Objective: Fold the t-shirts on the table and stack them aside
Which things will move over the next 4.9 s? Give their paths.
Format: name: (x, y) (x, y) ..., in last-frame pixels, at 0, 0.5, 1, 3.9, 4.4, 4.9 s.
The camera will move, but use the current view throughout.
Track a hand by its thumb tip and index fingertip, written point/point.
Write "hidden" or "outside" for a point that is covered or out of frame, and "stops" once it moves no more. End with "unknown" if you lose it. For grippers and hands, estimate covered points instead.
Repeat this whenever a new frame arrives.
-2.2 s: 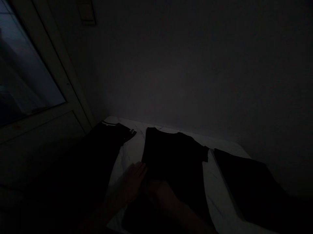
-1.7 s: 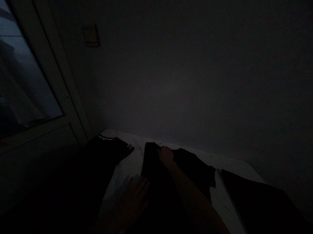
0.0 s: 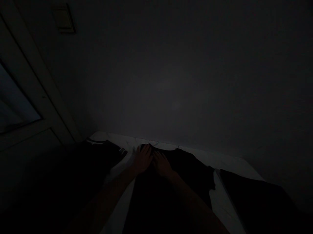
plain black t-shirt: (165, 193) (168, 203) (168, 203) (165, 215) (167, 217) (165, 217)
left hand: (150, 158)/(151, 150) (143, 195)/(145, 179) outside/(144, 209) (180, 153)/(178, 153) unknown
right hand: (152, 161)/(151, 154) (150, 158)/(149, 151) (138, 161)/(140, 152) outside outside outside

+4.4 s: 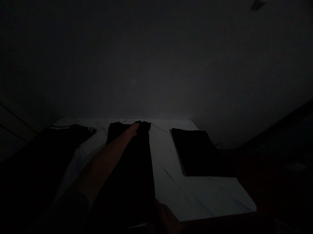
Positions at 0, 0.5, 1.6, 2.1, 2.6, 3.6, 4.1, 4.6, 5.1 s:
plain black t-shirt: (129, 164) (128, 165) (128, 155) (129, 153) (129, 153) (129, 151) stops
right hand: (157, 217)/(150, 201) (152, 218)/(147, 206) (147, 124)/(147, 124) (143, 123)/(144, 124) (143, 124)/(143, 125) (141, 122)/(142, 124) stops

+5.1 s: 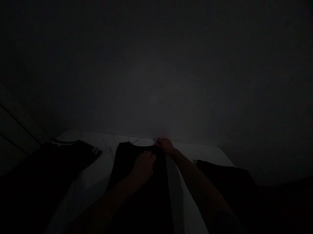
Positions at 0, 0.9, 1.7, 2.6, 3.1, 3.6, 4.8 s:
plain black t-shirt: (139, 187) (140, 187) (135, 222) (135, 222) (137, 204) (138, 201) (138, 201)
left hand: (150, 164)/(155, 161) (162, 166)/(159, 155) outside outside/(99, 225) (128, 155)/(126, 148) (130, 152)/(128, 144) outside/(98, 231)
right hand: (155, 144)/(157, 143) (158, 153)/(156, 147) (116, 213)/(115, 188) outside/(152, 211) (157, 155)/(158, 148) (152, 156)/(158, 148) outside/(164, 219)

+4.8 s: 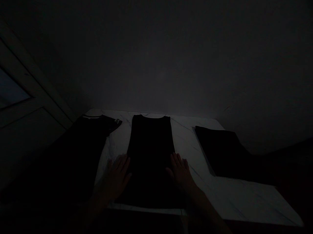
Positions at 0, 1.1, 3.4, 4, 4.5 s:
plain black t-shirt: (151, 156) (151, 156) (150, 168) (151, 155) (151, 155)
left hand: (130, 173)/(130, 160) (132, 194)/(137, 175) (107, 183)/(113, 177) (137, 131)/(135, 134) (136, 131)/(135, 131)
right hand: (166, 169)/(170, 156) (180, 213)/(176, 199) (190, 201)/(184, 196) (168, 134)/(169, 137) (172, 133)/(171, 132)

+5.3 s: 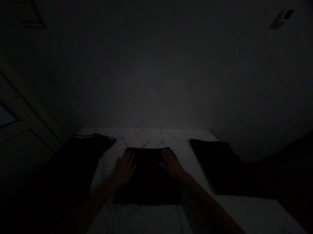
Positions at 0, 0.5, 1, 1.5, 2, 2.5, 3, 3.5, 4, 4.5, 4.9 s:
left hand: (134, 164)/(134, 154) (153, 154)/(157, 149) (168, 151)/(170, 152) (167, 151)/(170, 152) (167, 153)/(169, 152) (170, 151)/(171, 152) (157, 164)/(162, 157) (132, 182)/(132, 168) (125, 177)/(124, 171) (126, 186)/(127, 172) (126, 185)/(127, 171)
right hand: (160, 163)/(161, 152) (175, 167)/(174, 168) (177, 192)/(177, 189) (177, 194)/(177, 196) (177, 196)/(177, 198) (177, 196)/(177, 199) (180, 194)/(181, 185) (158, 159)/(161, 149) (134, 152)/(132, 148) (125, 150)/(126, 151) (124, 148)/(125, 148)

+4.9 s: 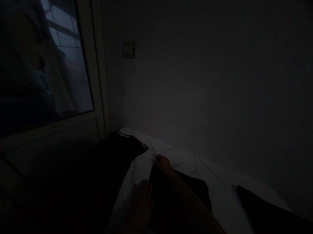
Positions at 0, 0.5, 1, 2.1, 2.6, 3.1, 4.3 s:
plain black t-shirt: (178, 199) (177, 202) (177, 202) (176, 199) (204, 219) outside outside
left hand: (151, 200)/(154, 184) (167, 179)/(166, 168) (168, 197)/(170, 182) (163, 192)/(161, 193) unknown
right hand: (155, 159)/(155, 159) (187, 188)/(191, 178) (190, 207)/(196, 190) (203, 214)/(205, 214) (264, 233)/(251, 227) outside outside

